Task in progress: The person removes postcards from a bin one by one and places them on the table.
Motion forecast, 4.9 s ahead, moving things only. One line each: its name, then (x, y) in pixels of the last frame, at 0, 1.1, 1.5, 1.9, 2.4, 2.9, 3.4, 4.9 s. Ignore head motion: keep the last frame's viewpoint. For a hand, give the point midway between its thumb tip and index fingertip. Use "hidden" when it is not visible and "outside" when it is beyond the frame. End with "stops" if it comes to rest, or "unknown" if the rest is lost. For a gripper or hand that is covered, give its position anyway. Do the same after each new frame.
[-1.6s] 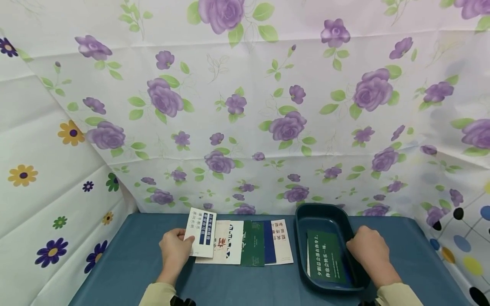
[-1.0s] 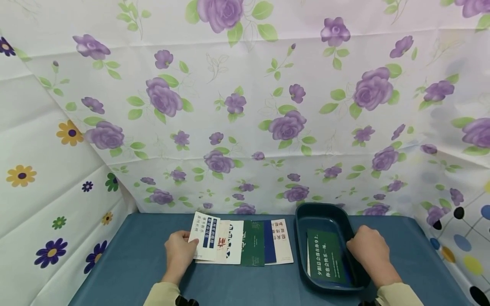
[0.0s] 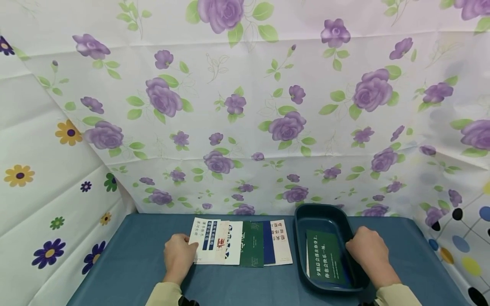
left hand: (192, 240) (219, 218) (250, 213) (287, 220) (322, 241) (328, 253) (322, 251) (319, 254)

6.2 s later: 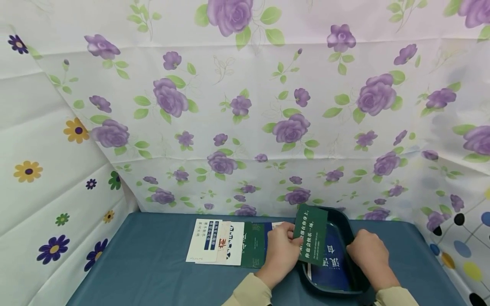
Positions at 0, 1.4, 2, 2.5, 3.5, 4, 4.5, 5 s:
green postcard with lines of white text: (310, 235) (233, 208) (207, 211) (195, 224) (198, 238) stops
left hand: (296, 230) (218, 208) (194, 211) (182, 222) (185, 236) stops

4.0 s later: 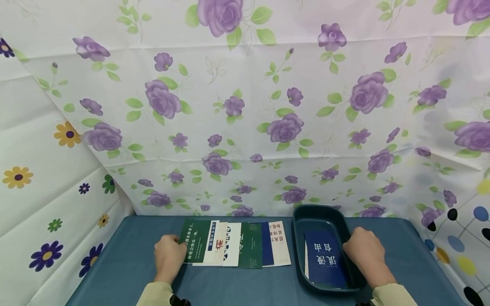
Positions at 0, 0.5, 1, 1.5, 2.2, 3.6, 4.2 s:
left hand: (181, 240) (181, 241) (182, 241) (204, 219) (252, 211) (321, 245) (319, 249)

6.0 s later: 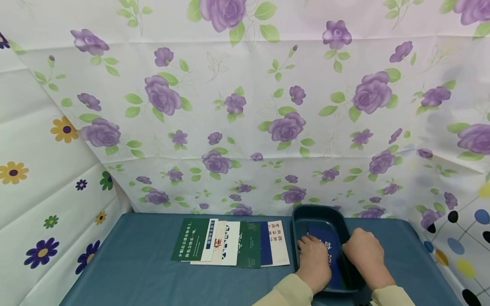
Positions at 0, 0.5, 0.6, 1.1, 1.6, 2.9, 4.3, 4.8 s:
blue postcard reading 浪漫自由: (326, 254) (329, 253) (330, 253) (331, 249) (327, 236) (257, 206) (180, 231) (180, 236)
left hand: (313, 246) (314, 244) (315, 245) (316, 249) (312, 239) (245, 205) (166, 228) (166, 233)

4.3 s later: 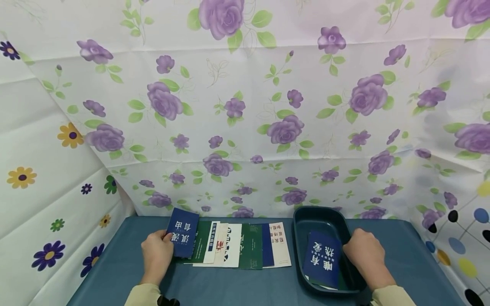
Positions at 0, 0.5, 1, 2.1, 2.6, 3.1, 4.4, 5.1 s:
left hand: (169, 230) (169, 235) (170, 239) (173, 238) (194, 217) (241, 206) (319, 242) (320, 256)

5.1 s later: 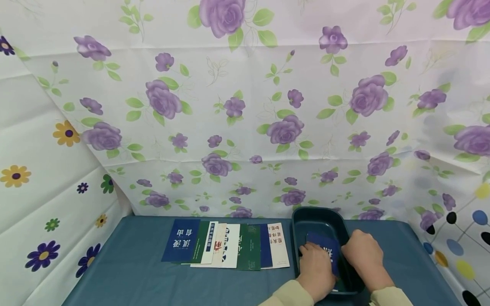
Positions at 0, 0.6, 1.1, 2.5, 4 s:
blue postcard reading 唯有热爱: (323, 257) (324, 256) (327, 254) (322, 245) (235, 209)
left hand: (319, 257) (318, 257) (315, 249) (310, 243) (222, 209)

